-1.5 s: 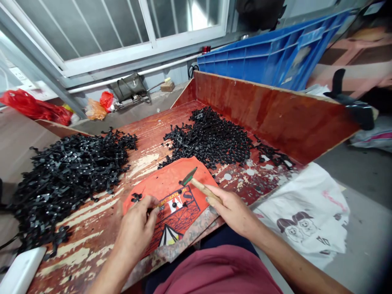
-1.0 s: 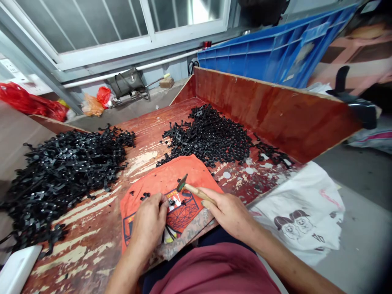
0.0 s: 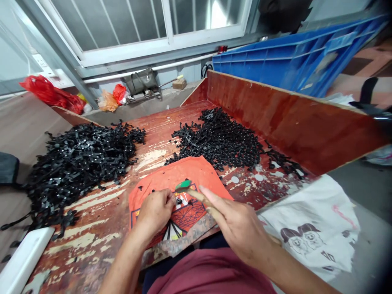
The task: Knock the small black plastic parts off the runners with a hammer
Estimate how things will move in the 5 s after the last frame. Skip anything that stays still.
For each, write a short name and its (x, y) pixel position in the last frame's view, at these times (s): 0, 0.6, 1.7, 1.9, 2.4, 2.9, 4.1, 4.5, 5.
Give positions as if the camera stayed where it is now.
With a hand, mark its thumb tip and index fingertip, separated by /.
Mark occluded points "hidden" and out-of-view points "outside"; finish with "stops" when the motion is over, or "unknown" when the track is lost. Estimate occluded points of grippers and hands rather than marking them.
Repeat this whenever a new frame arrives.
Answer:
small hammer with green head and wooden handle: (205, 201) (207, 191) (202, 208) (209, 192) (185, 202) (194, 212) (196, 204) (161, 207) (164, 196)
black plastic runner with small parts: (176, 201) (177, 202) (174, 203) (178, 201) (175, 222) (182, 222) (135, 242) (114, 241) (138, 221)
left hand: (171, 200)/(172, 206) (171, 199)/(172, 206) (171, 198)/(171, 207) (171, 198)/(170, 206) (182, 207)/(181, 208) (181, 227)/(184, 210) (132, 244)/(131, 246) (111, 242)/(111, 244) (140, 218)/(141, 223)
right hand: (208, 210)/(196, 192) (215, 200)/(201, 178) (207, 213)/(192, 193) (218, 199)/(206, 177) (184, 214)/(181, 211) (189, 228)/(184, 223) (193, 204)/(193, 209) (161, 214)/(162, 215) (165, 204)/(162, 202)

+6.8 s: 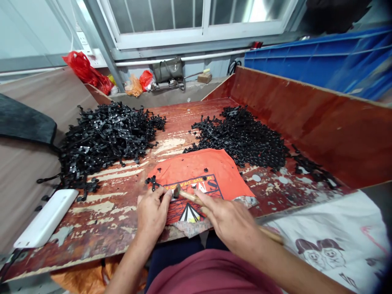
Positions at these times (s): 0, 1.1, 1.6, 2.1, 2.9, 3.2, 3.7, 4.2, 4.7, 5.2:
small hammer with green head and wooden handle: (203, 204) (274, 180) (227, 132) (223, 131) (234, 155) (237, 170) (218, 212) (230, 216) (242, 197) (230, 208)
black plastic runner with small parts: hidden hidden hidden hidden hidden (210, 160) (195, 223) (205, 221) (172, 203) (174, 202)
left hand: (168, 191)/(170, 197) (159, 168)/(160, 168) (182, 181)/(176, 190) (195, 187)/(196, 192) (193, 205)/(198, 198) (200, 211)/(203, 213) (194, 195)/(196, 187) (220, 218)/(202, 203) (183, 191)/(173, 199) (177, 194)/(173, 198)
right hand: (207, 206)/(195, 189) (267, 182)/(264, 185) (223, 139)/(225, 135) (219, 133)/(221, 128) (224, 157)/(221, 156) (224, 165)/(222, 165) (215, 221)/(211, 220) (221, 228)/(217, 222) (235, 206)/(227, 202) (229, 215)/(222, 212)

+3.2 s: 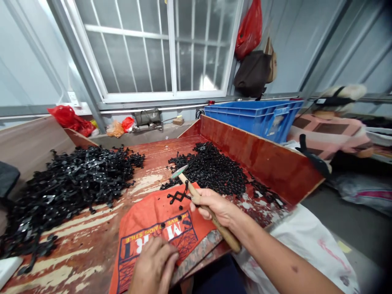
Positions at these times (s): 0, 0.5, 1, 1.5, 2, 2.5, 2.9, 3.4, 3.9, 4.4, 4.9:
small hammer with green head and wooden handle: (201, 203) (185, 248) (196, 251) (208, 229) (203, 243) (200, 246) (201, 250) (159, 237) (179, 262) (192, 268) (187, 243)
black plastic runner with small parts: (179, 196) (163, 267) (173, 262) (142, 247) (147, 248) (147, 245) (144, 243) (86, 272) (129, 251) (147, 241) (147, 243)
left hand: (173, 253)/(177, 256) (162, 234)/(168, 225) (184, 253)/(172, 242) (153, 231)/(144, 244) (151, 237)/(146, 243) (149, 235)/(144, 247) (148, 227)/(144, 238) (88, 258)/(85, 260) (132, 235)/(128, 245) (151, 229)/(148, 235) (149, 230)/(148, 237)
right hand: (189, 199)/(190, 199) (183, 259)/(179, 260) (188, 266)/(185, 260) (202, 240)/(197, 237) (201, 252)/(196, 250) (200, 252)/(195, 254) (205, 255)/(194, 253) (156, 233)/(154, 236) (184, 262)/(170, 258) (194, 270)/(177, 259) (187, 248)/(173, 233)

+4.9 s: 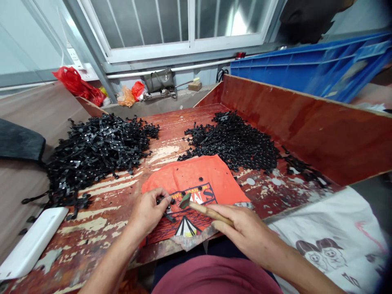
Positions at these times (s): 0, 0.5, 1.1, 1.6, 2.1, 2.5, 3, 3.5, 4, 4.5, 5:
small hammer with green head and wooden handle: (213, 215) (200, 207) (196, 210) (200, 201) (195, 211) (205, 211) (222, 218) (223, 219) (224, 216) (214, 193) (209, 200)
black plastic runner with small parts: (168, 208) (168, 209) (165, 209) (166, 207) (162, 208) (163, 200) (174, 201) (179, 195) (181, 195) (179, 195) (175, 196)
left hand: (170, 197)/(169, 203) (168, 195)/(167, 204) (165, 195)/(164, 200) (165, 195)/(163, 201) (148, 199)/(146, 196) (164, 197)/(161, 194) (180, 188)/(173, 194) (188, 186)/(181, 187) (187, 190)/(180, 194) (186, 190)/(180, 186) (180, 188)/(175, 187)
right hand: (213, 219)/(197, 204) (202, 211)/(185, 194) (200, 212)/(185, 196) (202, 205)/(189, 185) (197, 216)/(184, 198) (207, 214)/(192, 196) (226, 224)/(209, 204) (226, 223)/(209, 205) (229, 222)/(209, 203) (218, 198)/(204, 180) (211, 203)/(200, 185)

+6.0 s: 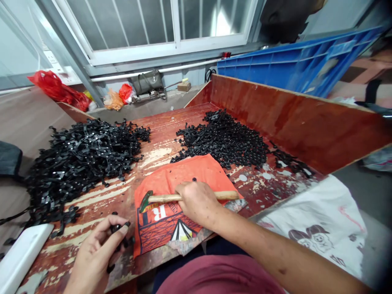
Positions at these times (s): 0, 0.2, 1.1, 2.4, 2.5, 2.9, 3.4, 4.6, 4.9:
small hammer with green head and wooden handle: (183, 198) (190, 198) (227, 217) (214, 195) (216, 195) (211, 203) (231, 192) (223, 193) (223, 198)
black plastic runner with small parts: (120, 234) (136, 226) (180, 198) (180, 194) (181, 194) (181, 196) (180, 184) (188, 194) (188, 197)
left hand: (130, 226)/(123, 224) (140, 221)/(137, 219) (184, 189)/(179, 192) (184, 191)/(176, 187) (185, 191)/(177, 187) (187, 192)/(180, 191) (185, 187)/(179, 185) (189, 185)/(184, 197) (190, 185)/(184, 197)
right hand: (183, 198)/(180, 198) (188, 199)/(186, 200) (233, 219)/(215, 206) (217, 202)/(205, 182) (217, 202)/(204, 182) (214, 207)/(201, 186) (232, 198)/(219, 178) (228, 196)/(214, 178) (225, 198)/(213, 180)

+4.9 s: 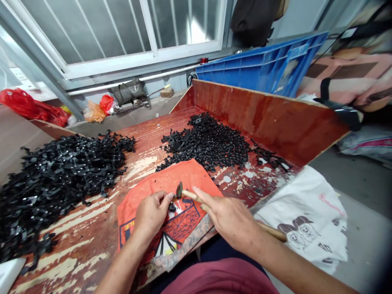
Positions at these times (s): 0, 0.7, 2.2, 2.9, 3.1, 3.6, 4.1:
small hammer with green head and wooden handle: (205, 203) (211, 195) (206, 189) (189, 189) (209, 192) (213, 200) (207, 194)
black plastic runner with small parts: (171, 205) (174, 199) (171, 199) (164, 208) (172, 211) stops
left hand: (173, 192)/(168, 205) (172, 191)/(166, 205) (170, 191)/(171, 200) (163, 204)/(157, 218) (172, 198)/(167, 211) (175, 198)/(172, 211) (174, 198)/(172, 210)
right hand: (206, 202)/(194, 185) (213, 200)/(202, 182) (205, 195)/(197, 190) (186, 196)/(183, 191) (211, 197)/(201, 190) (214, 202)/(201, 190) (212, 201)/(199, 184)

